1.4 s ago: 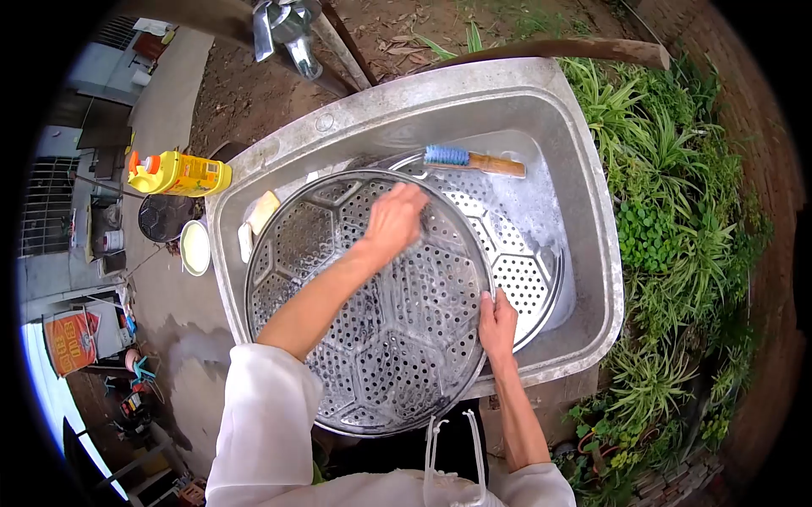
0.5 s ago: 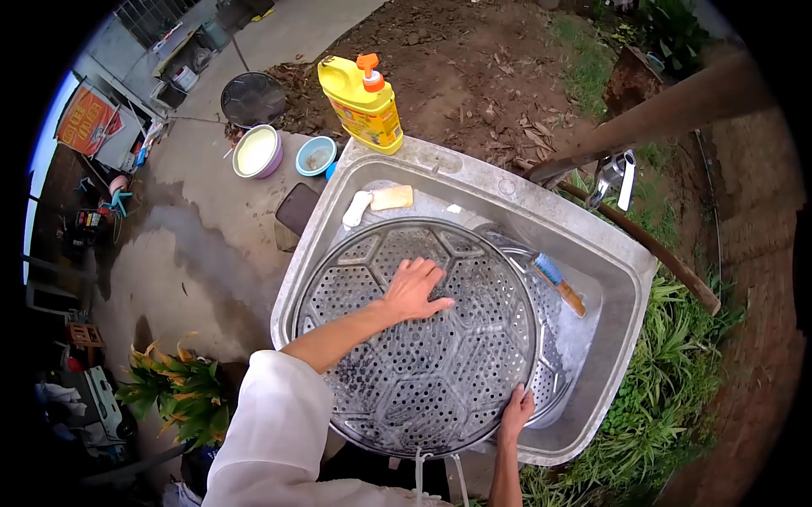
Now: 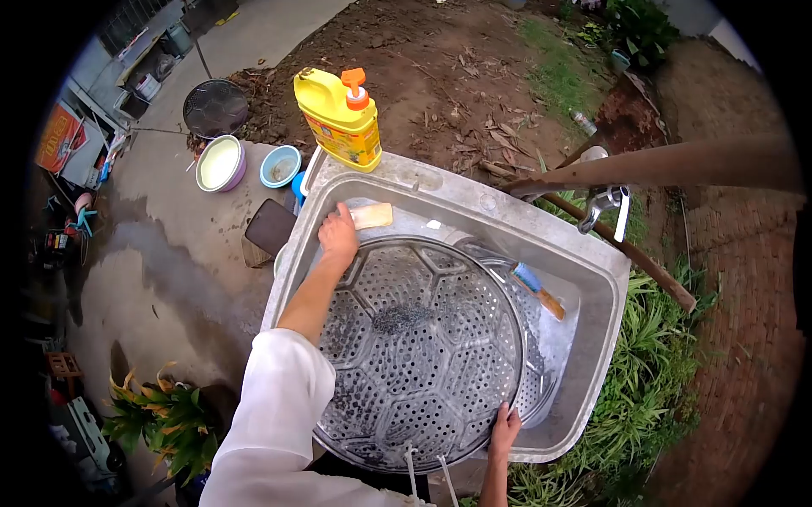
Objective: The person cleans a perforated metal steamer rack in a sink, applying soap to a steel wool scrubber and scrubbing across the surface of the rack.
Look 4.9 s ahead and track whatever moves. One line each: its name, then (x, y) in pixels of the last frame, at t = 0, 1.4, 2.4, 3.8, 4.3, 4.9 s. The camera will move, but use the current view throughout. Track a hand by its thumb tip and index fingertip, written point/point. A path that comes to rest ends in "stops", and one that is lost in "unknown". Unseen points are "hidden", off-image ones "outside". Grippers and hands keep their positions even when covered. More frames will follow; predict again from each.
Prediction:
steel wool scrubber: (403, 318) (403, 318) hidden (398, 312) (449, 296) (361, 310)
yellow soap bar: (372, 215) (403, 226) (618, 265) stops
worn white soap bar: (340, 215) hidden hidden (579, 239) stops
left hand: (348, 235)/(338, 208) (399, 239)/(406, 219) (613, 286)/(634, 254) (415, 319)/(414, 310) (452, 306)/(452, 295) (369, 314)/(375, 302)
right hand: (508, 403)/(500, 407) (531, 417)/(534, 416) (587, 413)/(586, 412) (511, 389)/(502, 396) (513, 389)/(504, 393) (510, 389)/(505, 389)

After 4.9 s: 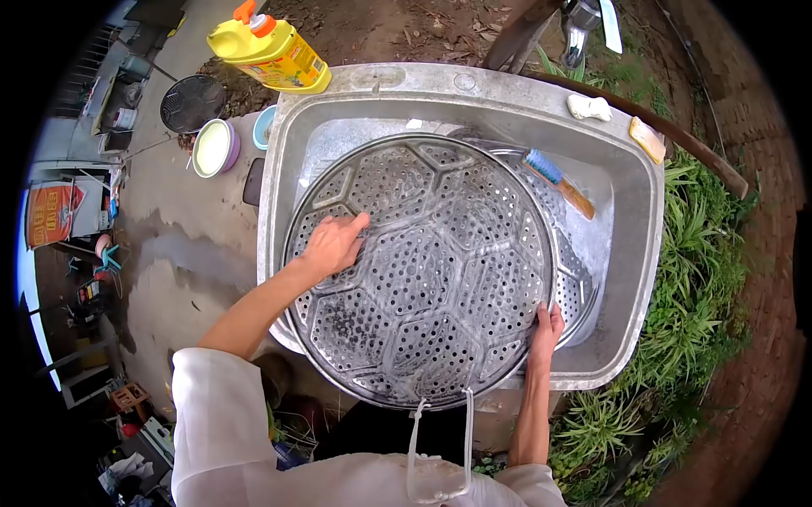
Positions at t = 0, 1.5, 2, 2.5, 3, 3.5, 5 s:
steel wool scrubber: (348, 238) (290, 66) (288, 68) (344, 141) (468, 225) (541, 240) (555, 256)
left hand: (358, 240)/(360, 225) outside/(271, 12) outside/(269, 11) (266, 117)/(290, 106) (486, 232)/(483, 214) (546, 248)/(561, 246) (553, 252)/(567, 249)
right hand: (542, 302)/(536, 303) (281, 53)/(294, 45) (275, 54)/(291, 43) (346, 138)/(357, 121) (554, 310)/(568, 305) (551, 308)/(536, 312) (535, 306)/(533, 306)

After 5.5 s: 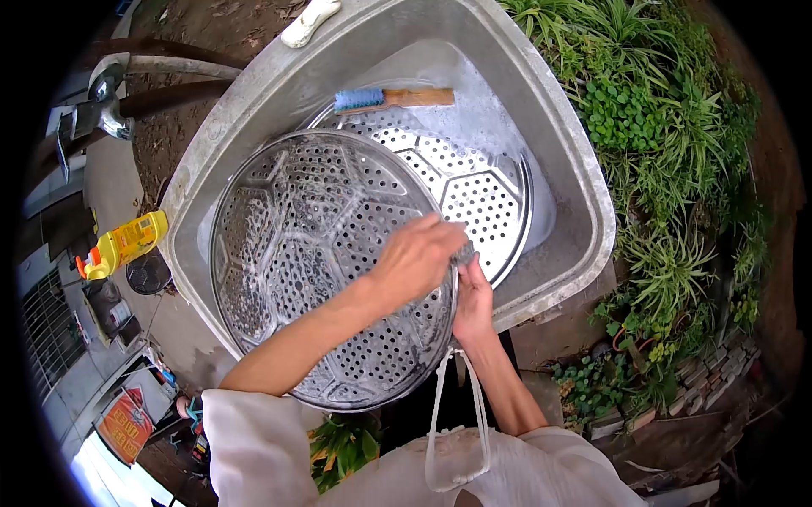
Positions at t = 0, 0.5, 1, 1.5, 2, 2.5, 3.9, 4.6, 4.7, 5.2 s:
steel wool scrubber: (459, 251) (413, 264) (345, 200) (389, 309) (368, 209) (438, 318) (282, 276) (329, 279) (359, 259) (332, 280)
left hand: (438, 255)/(457, 240) (409, 277)/(418, 256) (352, 207)/(362, 190) (382, 300)/(387, 290) (379, 212)/(373, 197) (435, 318)/(441, 306) (281, 279)/(273, 268) (331, 278)/(336, 263) (355, 266)/(362, 253) (323, 281)/(330, 269)
right hand: (472, 257)/(442, 253) (474, 248)/(438, 250) (436, 235)/(436, 245) (444, 237)/(439, 252) (447, 236)/(438, 255) (460, 227)/(431, 237) (443, 265)/(445, 253) (428, 222)/(427, 225) (429, 220)/(429, 223) (433, 236)/(430, 236)

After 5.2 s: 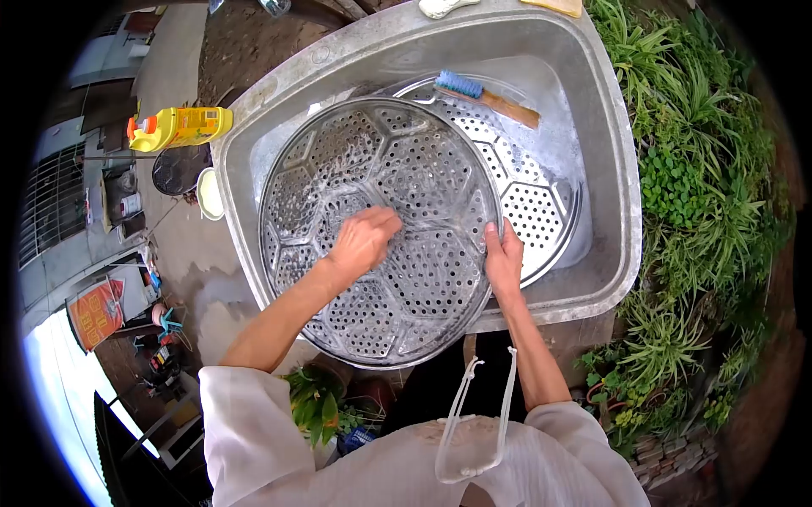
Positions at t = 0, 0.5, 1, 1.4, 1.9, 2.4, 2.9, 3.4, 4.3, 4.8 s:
round perforated metal steamer rack: (379, 232) (378, 231) (360, 228) (369, 226) (382, 219) (387, 219) stops
steel wool scrubber: (384, 229) (378, 214) (380, 260) (379, 263) (445, 211) (451, 210) (476, 165) (454, 222) (437, 244) (473, 181)
left hand: (375, 228)/(387, 219) (379, 225)/(384, 214) (380, 272)/(380, 257) (381, 270)/(382, 257) (441, 217)/(455, 202) (451, 222)/(462, 208) (474, 178)/(476, 162) (451, 226)/(456, 211) (433, 251)/(440, 233) (465, 184)/(486, 187)

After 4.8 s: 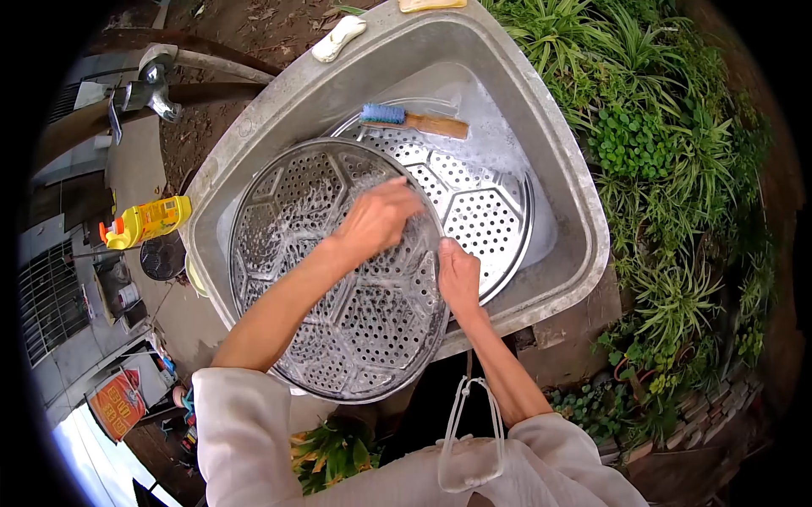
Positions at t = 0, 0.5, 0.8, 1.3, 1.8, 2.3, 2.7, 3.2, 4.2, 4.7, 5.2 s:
steel wool scrubber: (403, 207) (385, 187) (353, 154) (406, 213) (411, 227) (373, 144) (355, 209) (346, 197) (328, 258) (353, 195) (358, 157)
left hand: (397, 212)/(418, 208) (383, 196)/(402, 183) (347, 162)/(359, 150) (401, 222)/(420, 213) (405, 228)/(423, 221) (377, 149)/(382, 144) (364, 218)/(366, 197) (344, 215)/(347, 198) (330, 258)/(333, 242) (351, 200)/(361, 195) (350, 164)/(356, 151)
right hand: (442, 240)/(442, 258) (433, 259)/(439, 254) (427, 264)/(441, 252) (424, 267)/(440, 270) (426, 265)/(444, 268) (436, 262)/(443, 265) (439, 256)/(444, 261) (435, 234)/(441, 247) (435, 245)/(438, 255) stops

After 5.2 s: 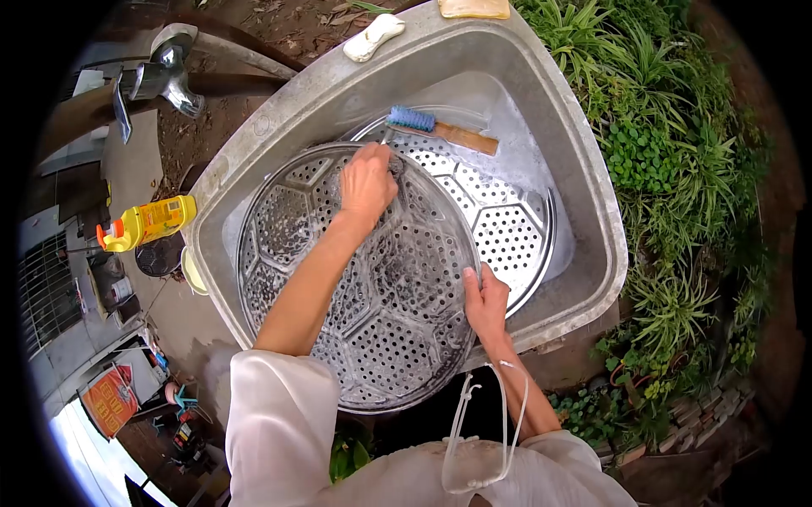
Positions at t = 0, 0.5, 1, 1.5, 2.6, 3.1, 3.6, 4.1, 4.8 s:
steel wool scrubber: (387, 166) (320, 156) (337, 155) (349, 173) (327, 177) (354, 200) (362, 330) (376, 262) (431, 321)
left hand: (378, 174)/(385, 160) (320, 159)/(314, 150) (335, 160)/(345, 148) (349, 178)/(357, 164) (329, 178)/(329, 172) (359, 205)/(356, 196) (359, 328)/(365, 321) (374, 266)/(375, 259) (428, 322)/(433, 317)

